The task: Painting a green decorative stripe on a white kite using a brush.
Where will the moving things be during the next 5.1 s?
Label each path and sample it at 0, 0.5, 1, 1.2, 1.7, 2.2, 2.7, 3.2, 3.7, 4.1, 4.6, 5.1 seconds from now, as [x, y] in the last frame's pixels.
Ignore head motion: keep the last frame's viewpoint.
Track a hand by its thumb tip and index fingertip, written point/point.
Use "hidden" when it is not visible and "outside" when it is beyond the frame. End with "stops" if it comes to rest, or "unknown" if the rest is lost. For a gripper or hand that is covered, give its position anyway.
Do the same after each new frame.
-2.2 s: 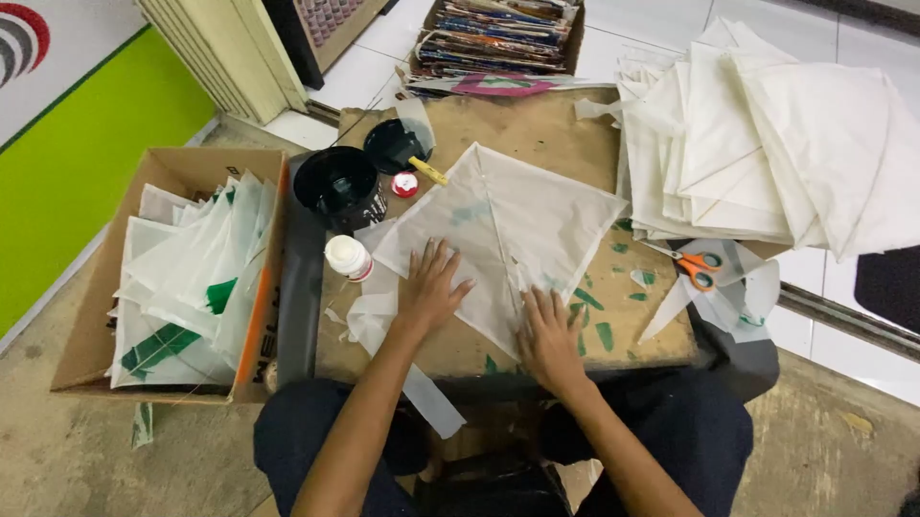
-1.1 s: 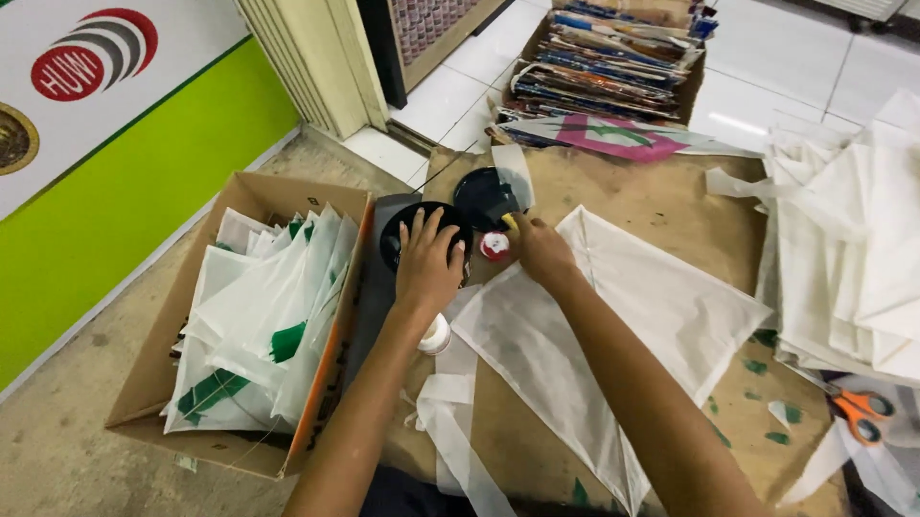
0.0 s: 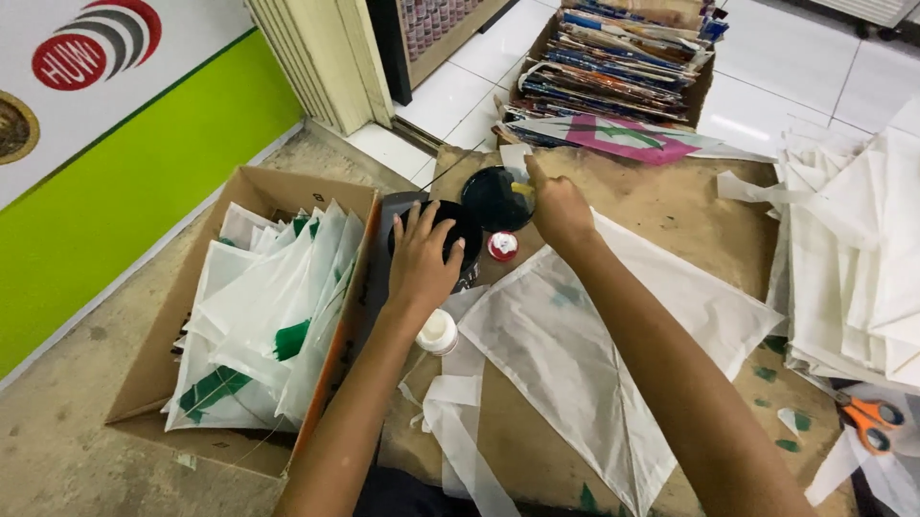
white diamond kite: [611, 337] [611, 337] [611, 337] [612, 343] [620, 357] stops
yellow-handled paintbrush: [520, 188] [520, 196] [637, 242] [706, 276] [742, 351] [667, 293] [612, 256] [607, 256] [603, 254] [601, 253] stops
left hand: [460, 241]/[451, 224] [456, 247]/[447, 227] [538, 339]/[536, 309] [601, 421]/[589, 367] [604, 444]/[597, 404] [562, 340]/[557, 318] [550, 310]/[553, 281] [554, 310]/[553, 285] [552, 306]/[553, 281] [551, 303]/[552, 279] [560, 314]/[553, 282] [566, 318]/[553, 287]
right hand: [542, 207]/[526, 158] [540, 216]/[513, 189] [656, 261]/[693, 227] [728, 303]/[765, 273] [749, 351]/[761, 323] [649, 304]/[664, 279] [597, 269]/[607, 231] [595, 268]/[601, 235] [592, 266]/[598, 233] [597, 265]/[600, 231] [591, 262]/[596, 229] [587, 263]/[593, 231]

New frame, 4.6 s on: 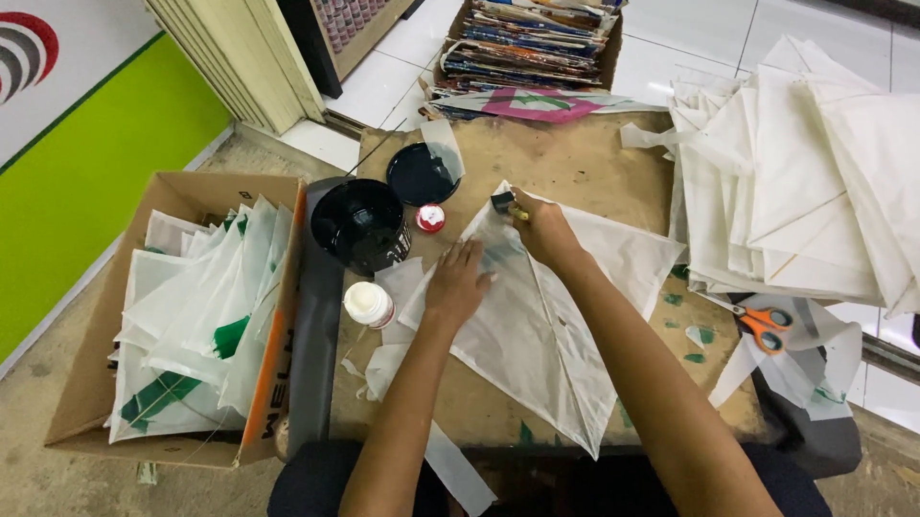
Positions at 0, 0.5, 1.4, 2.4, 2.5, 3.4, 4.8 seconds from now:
yellow-handled paintbrush: [513, 210] [512, 211] [514, 223] [523, 242] [522, 244] [531, 280] [572, 277]
left hand: [489, 273]/[480, 244] [496, 276]/[483, 250] [496, 273]/[484, 249] [496, 271]/[488, 240] [497, 272]/[488, 243] [491, 268]/[485, 243] [501, 286]/[493, 259]
right hand: [513, 221]/[512, 189] [508, 222]/[510, 191] [518, 237]/[513, 205] [522, 255]/[524, 220] [522, 256]/[524, 223] [537, 296]/[533, 259] [566, 279]/[582, 241]

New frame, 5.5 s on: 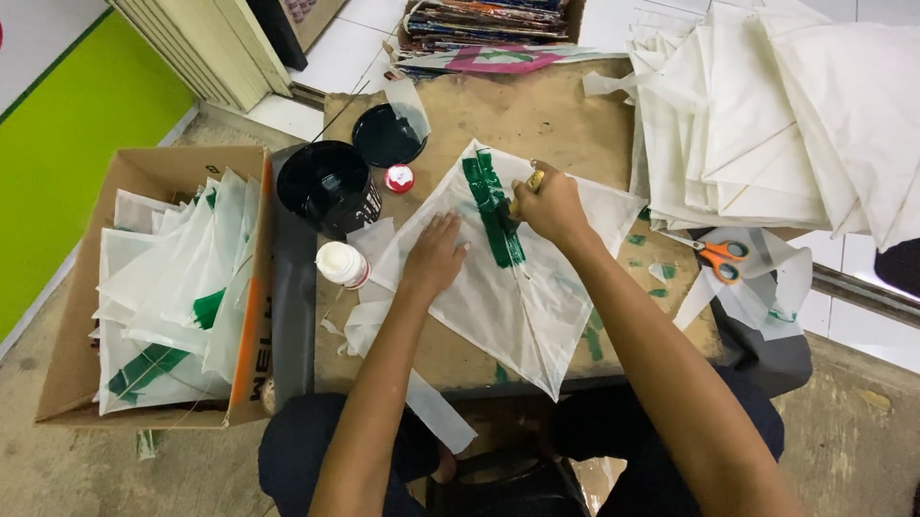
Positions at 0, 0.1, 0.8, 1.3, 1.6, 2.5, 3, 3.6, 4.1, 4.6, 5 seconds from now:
yellow-handled paintbrush: [522, 194] [525, 195] [526, 191] [528, 208] [524, 209] [524, 229] [518, 269] [510, 305] [517, 343] [524, 364] [551, 340]
left hand: [467, 243]/[459, 217] [466, 242]/[458, 217] [461, 241]/[459, 217] [459, 240]/[459, 217] [456, 239]/[457, 217] [469, 269]/[472, 244] [461, 259]/[464, 237] [465, 270]/[464, 251] [461, 271]/[465, 250] [465, 267]/[464, 247] [466, 285]/[472, 266]
right hand: [503, 191]/[524, 171] [510, 189]/[528, 170] [511, 185]/[525, 161] [519, 196]/[529, 172] [513, 212]/[520, 188] [526, 231]/[511, 194] [521, 276]/[504, 245] [511, 318]/[497, 276] [515, 356]/[506, 309] [527, 386]/[516, 335] [550, 358]/[553, 308]

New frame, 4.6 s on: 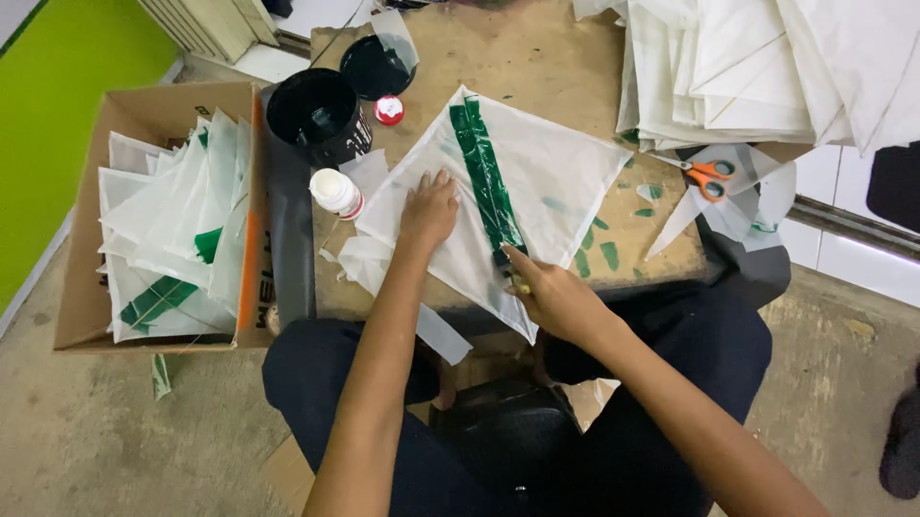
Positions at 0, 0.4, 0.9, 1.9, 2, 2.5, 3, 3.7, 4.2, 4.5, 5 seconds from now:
yellow-handled paintbrush: [512, 274] [536, 246] [520, 249] [519, 244] [514, 243] [535, 245] [527, 250] [505, 294] [530, 376] [548, 307] [543, 304]
left hand: [456, 196]/[455, 179] [457, 210]/[462, 194] [461, 234]/[463, 213] [462, 232]/[463, 212] [461, 233]/[463, 212] [457, 231]/[462, 210] [452, 232]/[459, 213] [466, 243]/[468, 223] stops
right hand: [515, 294]/[504, 247] [536, 263]/[538, 216] [520, 261]/[510, 222] [519, 258]/[515, 215] [513, 253]/[512, 214] [529, 249]/[532, 212] [531, 253]/[534, 217] [509, 304]/[492, 265] [535, 389]/[515, 350] [543, 313]/[536, 280] [535, 305]/[534, 270]

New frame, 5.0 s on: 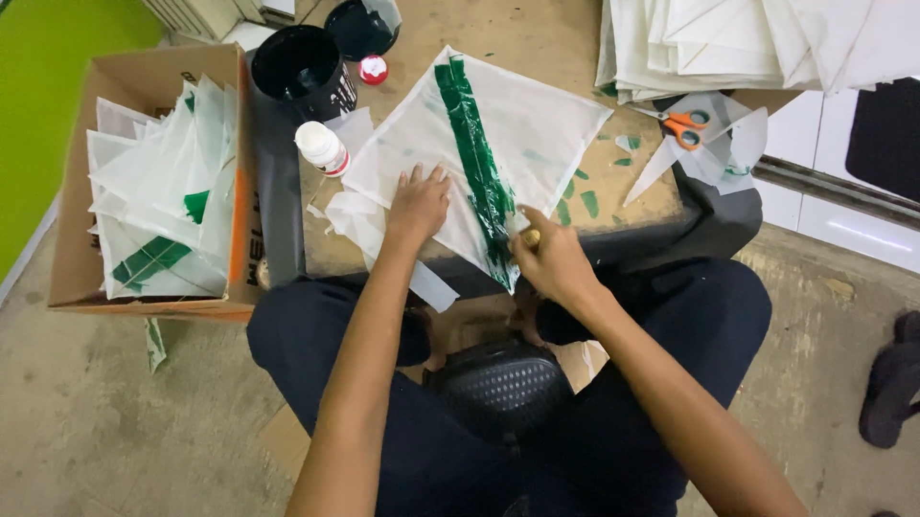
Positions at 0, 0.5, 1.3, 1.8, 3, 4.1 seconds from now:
yellow-handled paintbrush: [523, 243] [516, 237] [515, 287] [498, 257] [495, 204] [401, 12]
left hand: [445, 195]/[452, 179] [444, 195]/[450, 178] [444, 195]/[449, 178] [441, 195]/[450, 178] [441, 196]/[450, 182] [343, 50]/[349, 42]
right hand: [515, 244]/[515, 211] [515, 244]/[498, 209] [526, 326]/[488, 278] [504, 276]/[479, 253] [497, 216]/[485, 187] [407, 23]/outside

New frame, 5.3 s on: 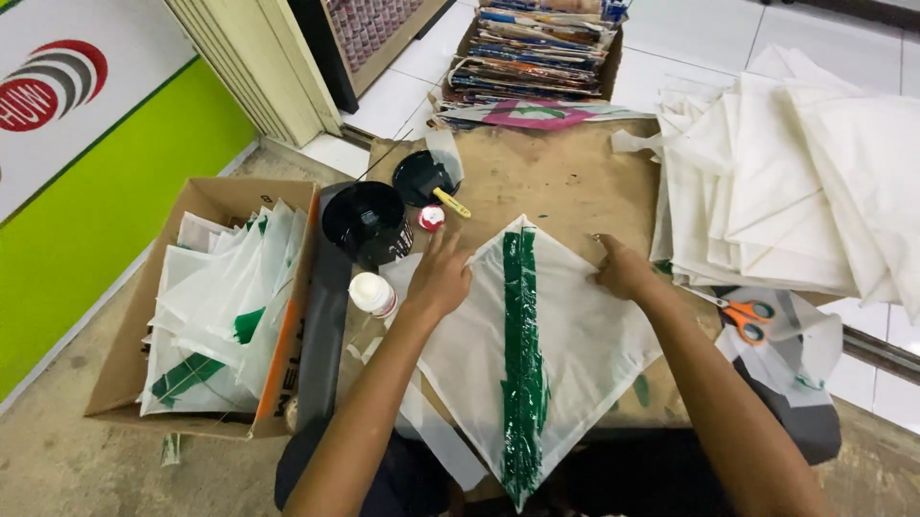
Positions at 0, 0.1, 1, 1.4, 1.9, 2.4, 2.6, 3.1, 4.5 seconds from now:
white diamond kite: [523, 342] [521, 341] [525, 359] [476, 336] [281, 295] [14, 287] outside [30, 302] [150, 326]
left hand: [467, 269]/[473, 255] [465, 273]/[470, 256] [429, 295]/[426, 289] [385, 286]/[389, 282] [184, 318]/[192, 313] outside/[14, 380] outside/[2, 388] [36, 363]/[52, 357] [126, 306]/[116, 291]
right hand: [592, 279]/[595, 237] [592, 277]/[598, 234] [604, 279]/[609, 235] [477, 345]/[467, 310] [286, 429]/[252, 396] [192, 432]/[145, 401] [203, 429]/[160, 397] [236, 407]/[206, 375] [282, 380]/[266, 344]

